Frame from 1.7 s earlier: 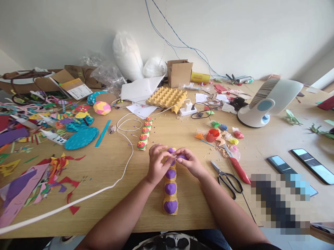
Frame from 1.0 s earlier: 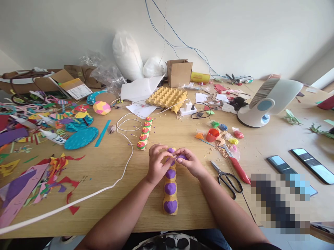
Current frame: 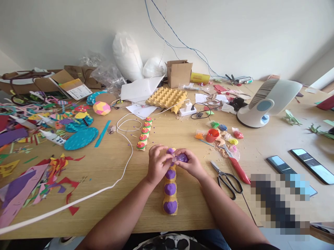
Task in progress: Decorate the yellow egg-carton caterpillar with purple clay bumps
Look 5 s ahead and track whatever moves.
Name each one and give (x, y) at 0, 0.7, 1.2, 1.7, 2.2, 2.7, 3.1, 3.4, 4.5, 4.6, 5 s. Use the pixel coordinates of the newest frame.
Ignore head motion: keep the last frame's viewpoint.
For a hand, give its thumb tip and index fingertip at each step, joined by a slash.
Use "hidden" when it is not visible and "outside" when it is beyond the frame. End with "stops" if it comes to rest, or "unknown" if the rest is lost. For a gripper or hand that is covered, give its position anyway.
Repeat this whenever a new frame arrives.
small plastic bag of purple clay: (181, 158) (179, 159) (178, 159) (177, 159) (179, 154) (178, 157) (178, 153) (178, 155) (183, 152) (185, 150) (179, 157)
left hand: (172, 157)/(173, 157) (172, 156)/(172, 155) (174, 160)/(179, 159) (175, 160)/(172, 158) (173, 160)/(175, 162) (168, 156)/(169, 158) (167, 154)/(168, 155) (170, 155)/(169, 153) (164, 151)/(163, 150) (164, 150)/(162, 147) (172, 157)/(167, 148)
right hand: (175, 163)/(176, 155) (177, 159)/(174, 157) (177, 160)/(178, 160) (176, 160)/(175, 162) (176, 160)/(175, 162) (174, 162)/(173, 163) (176, 157)/(176, 148) (177, 157)/(176, 151) (181, 153)/(182, 152) (183, 153)/(186, 151) (176, 159)/(181, 155)

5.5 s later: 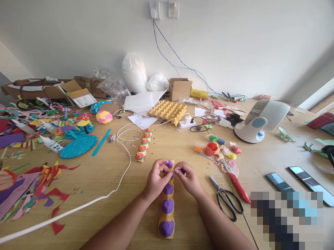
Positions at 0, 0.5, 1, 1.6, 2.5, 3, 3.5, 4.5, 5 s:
yellow egg-carton strip with purple bumps: (168, 199) (168, 199) (168, 199) (168, 199) (168, 196) (169, 198) (169, 199) (170, 202) (169, 206)
small plastic bag of purple clay: (181, 171) (194, 164) (198, 165) stops
small pinch of purple clay: (170, 165) (165, 157) (174, 165) (176, 165) (179, 165) (176, 165) hidden hidden hidden
left hand: (172, 171)/(167, 161) (155, 161)/(164, 158) (164, 172)/(175, 165) (164, 164)/(164, 156) (168, 164)/(169, 158) (170, 166)/(170, 158) (171, 167)/(171, 159) (173, 169)/(172, 160) (175, 171)/(173, 160)
right hand: (175, 169)/(175, 173) (190, 159)/(189, 154) (176, 167)/(175, 169) (174, 167)/(175, 169) (179, 164)/(179, 167) (179, 166)/(175, 166) (178, 166)/(176, 165) (178, 168)/(178, 159) (178, 167)/(181, 161)

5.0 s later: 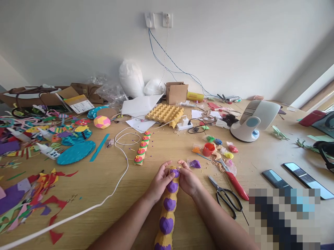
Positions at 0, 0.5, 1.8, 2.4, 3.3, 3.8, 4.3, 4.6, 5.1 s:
left hand: (174, 172)/(172, 162) (172, 171)/(169, 162) (172, 172)/(169, 161) (172, 172)/(168, 160) (174, 174)/(169, 160) (172, 171)/(167, 159) stops

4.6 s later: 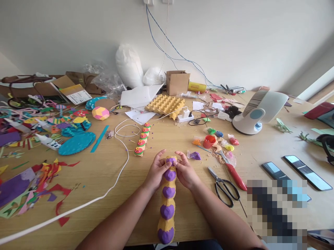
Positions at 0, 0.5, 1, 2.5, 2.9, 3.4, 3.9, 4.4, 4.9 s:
yellow egg-carton strip with purple bumps: (169, 197) (167, 198) (172, 199) (173, 202) (172, 202) (172, 200) (175, 198) stops

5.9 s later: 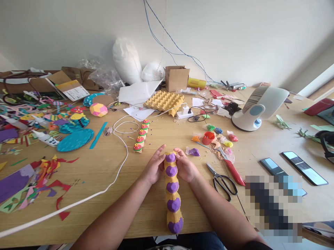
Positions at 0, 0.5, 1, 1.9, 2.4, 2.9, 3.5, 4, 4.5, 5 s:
yellow egg-carton strip with purple bumps: (173, 192) (172, 192) (169, 190) (172, 189) (168, 189) (166, 189) (167, 190) (166, 191) (167, 187) (168, 187)
small plastic bag of purple clay: (193, 152) (193, 152) (193, 152) (193, 152) (193, 152) (193, 152) (193, 152) (193, 152) (189, 152) (185, 152)
right hand: (176, 155)/(176, 150) (175, 155)/(175, 150) (171, 161)/(172, 151) (174, 158)/(174, 149) (172, 160)/(172, 150) (172, 160)/(170, 150) (170, 161)/(166, 156) (170, 162)/(166, 155) (186, 153)/(189, 144) (180, 153)/(184, 146)

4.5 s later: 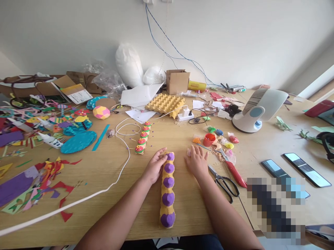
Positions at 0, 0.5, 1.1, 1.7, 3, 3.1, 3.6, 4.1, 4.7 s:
small plastic bag of purple clay: (190, 153) (186, 153) (185, 151) (176, 159) (178, 157) (179, 156) (175, 164) (179, 162) (195, 153)
left hand: (168, 155)/(166, 149) (168, 156)/(168, 151) (166, 161)/(169, 154) (168, 158)/(169, 156) (162, 154)/(164, 154) (160, 152)/(162, 150) (170, 159)/(170, 156) (164, 155)/(165, 152) (163, 153)/(162, 151)
right hand: (187, 155)/(190, 146) (181, 155)/(185, 147) (180, 153)/(184, 143) (171, 163)/(170, 151) (176, 160)/(175, 150) (176, 159)/(176, 148) (174, 161)/(172, 150) (178, 155)/(177, 159) (191, 149)/(191, 144)

